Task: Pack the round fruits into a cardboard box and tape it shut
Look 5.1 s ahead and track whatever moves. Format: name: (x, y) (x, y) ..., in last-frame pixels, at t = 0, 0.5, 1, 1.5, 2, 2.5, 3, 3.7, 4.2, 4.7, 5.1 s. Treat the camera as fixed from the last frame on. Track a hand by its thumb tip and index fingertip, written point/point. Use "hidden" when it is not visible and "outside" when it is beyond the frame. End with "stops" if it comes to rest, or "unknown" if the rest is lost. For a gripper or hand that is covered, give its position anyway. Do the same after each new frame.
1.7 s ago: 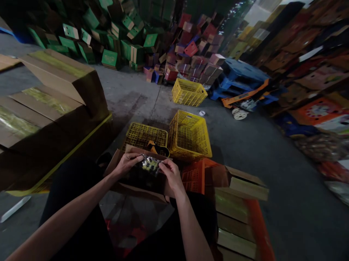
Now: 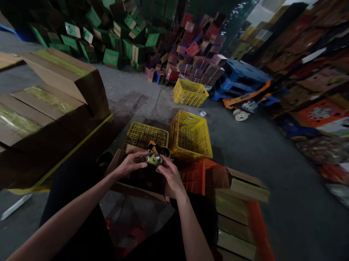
plastic-wrapped green spotted fruit: (154, 160) (154, 163) (153, 164) (153, 162) (153, 168) (154, 164) (154, 162) (154, 164) (151, 168) (153, 162) (152, 165)
left hand: (146, 164)/(149, 153) (146, 161)/(148, 157) (145, 159)/(146, 162) (150, 167)/(153, 160) (150, 172)/(155, 166) (149, 167)/(151, 159) (147, 160)/(144, 161) (150, 169)/(153, 157) (150, 171)/(154, 163) (149, 167)/(153, 161) (149, 168)/(153, 158)
right hand: (159, 167)/(160, 155) (161, 162)/(158, 157) (163, 160)/(160, 169) (160, 160)/(155, 164) (160, 164)/(158, 163) (163, 162)/(162, 158) (164, 162)/(163, 159) (162, 162)/(162, 163) (158, 164)/(156, 158) (163, 162)/(162, 159) (162, 163)/(161, 161)

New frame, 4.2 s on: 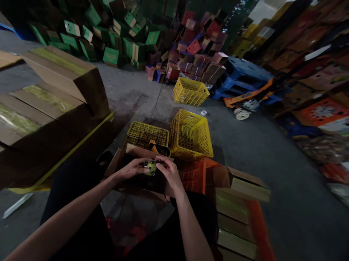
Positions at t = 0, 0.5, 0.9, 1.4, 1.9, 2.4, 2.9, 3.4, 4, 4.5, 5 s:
left hand: (151, 170)/(155, 162) (150, 167)/(153, 160) (150, 168)/(154, 158) (146, 162)/(148, 156) (147, 166)/(149, 153) (147, 164)/(148, 156) (146, 163)/(145, 162) (151, 171)/(157, 161) (151, 174)/(152, 161) (146, 166)/(148, 161) (147, 166)/(149, 162)
right hand: (158, 164)/(157, 157) (163, 161)/(162, 158) (162, 162)/(161, 160) (161, 165)/(158, 161) (161, 164)/(161, 154) (161, 164)/(161, 158) (156, 166)/(153, 162) (158, 163)/(155, 161) (153, 169)/(153, 160) (157, 183)/(152, 176) (160, 173)/(155, 173)

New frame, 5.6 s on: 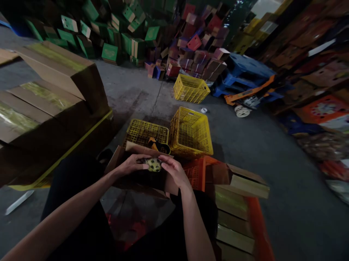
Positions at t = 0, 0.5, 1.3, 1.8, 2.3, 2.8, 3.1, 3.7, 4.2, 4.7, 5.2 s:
plastic-wrapped green spotted fruit: (154, 165) (155, 163) (156, 162) (155, 162) (154, 159) (152, 157) (151, 159) (152, 159) (149, 161) (152, 159) (151, 165)
left hand: (149, 166)/(152, 158) (149, 167)/(152, 155) (149, 165)/(153, 155) (149, 168)/(153, 154) (148, 163)/(152, 152) (145, 155)/(144, 153) (144, 153)/(142, 155) (144, 152)/(143, 154) (145, 153)/(143, 156) (147, 159)/(150, 150) (150, 167)/(150, 158)
right hand: (162, 164)/(160, 156) (165, 160)/(162, 159) (164, 160)/(161, 157) (163, 158)/(160, 158) (163, 159)/(160, 155) (163, 159)/(160, 156) (160, 161)/(160, 158) (162, 159)/(162, 159) (151, 168)/(153, 155) (157, 161)/(152, 157) (157, 161)/(154, 157)

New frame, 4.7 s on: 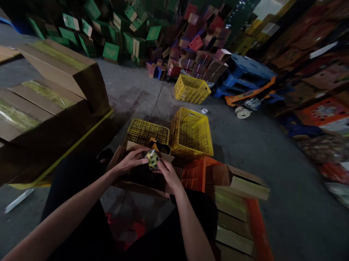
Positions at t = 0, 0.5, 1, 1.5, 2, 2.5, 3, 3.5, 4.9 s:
left hand: (148, 159)/(150, 151) (151, 168)/(151, 159) (152, 171)/(154, 161) (151, 166)/(152, 158) (150, 163)/(147, 162) (149, 160)/(147, 159) (150, 169)/(154, 153) (150, 166)/(151, 150) (144, 159)/(146, 156)
right hand: (157, 161)/(152, 157) (158, 161)/(155, 157) (162, 158)/(160, 157) (162, 159)/(162, 152) (163, 160)/(163, 155) (159, 161)/(158, 156) (156, 164)/(154, 159) (151, 170)/(152, 156) (147, 172)/(141, 170)

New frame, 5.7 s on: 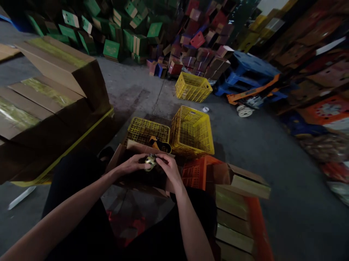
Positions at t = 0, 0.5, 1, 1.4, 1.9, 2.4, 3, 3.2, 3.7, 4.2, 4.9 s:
left hand: (150, 166)/(155, 158) (149, 160)/(148, 152) (147, 155)/(145, 156) (147, 153)/(144, 155) (147, 152)/(148, 154) (149, 156)/(152, 153) (146, 150)/(150, 151) (148, 156)/(150, 147) (148, 155)/(150, 152) (148, 153)/(147, 158) (150, 165)/(153, 152)
right hand: (157, 158)/(156, 156) (164, 156)/(162, 153) (163, 156)/(161, 153) (166, 155)/(165, 152) (165, 155)/(164, 153) (164, 155)/(163, 150) (158, 158)/(157, 152) (160, 156)/(158, 154) (161, 155)/(158, 160) (158, 161)/(155, 155) (160, 156)/(156, 157)

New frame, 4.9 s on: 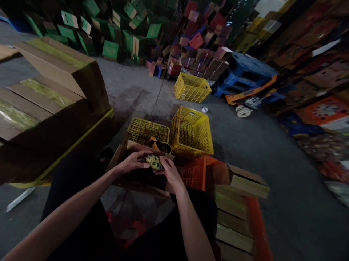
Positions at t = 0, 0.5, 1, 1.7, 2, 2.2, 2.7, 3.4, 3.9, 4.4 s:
plastic-wrapped green spotted fruit: (154, 162) (152, 156) (151, 156) (147, 155) (149, 158) (151, 161) (154, 160) hidden hidden hidden
left hand: (150, 166)/(153, 153) (147, 155)/(150, 150) (145, 153)/(150, 155) (143, 152)/(148, 158) (144, 150)/(149, 160) (145, 152)/(151, 155) (147, 156)/(152, 155) (138, 170)/(139, 166) (135, 168)/(135, 169) (147, 157)/(148, 159)
right hand: (160, 157)/(156, 158) (161, 157)/(157, 156) (161, 160)/(159, 158) (162, 160)/(159, 157) (164, 157)/(159, 154) (166, 156)/(158, 153) (155, 163)/(156, 152) (157, 174)/(154, 170) (155, 168)/(152, 164) (156, 161)/(153, 161)

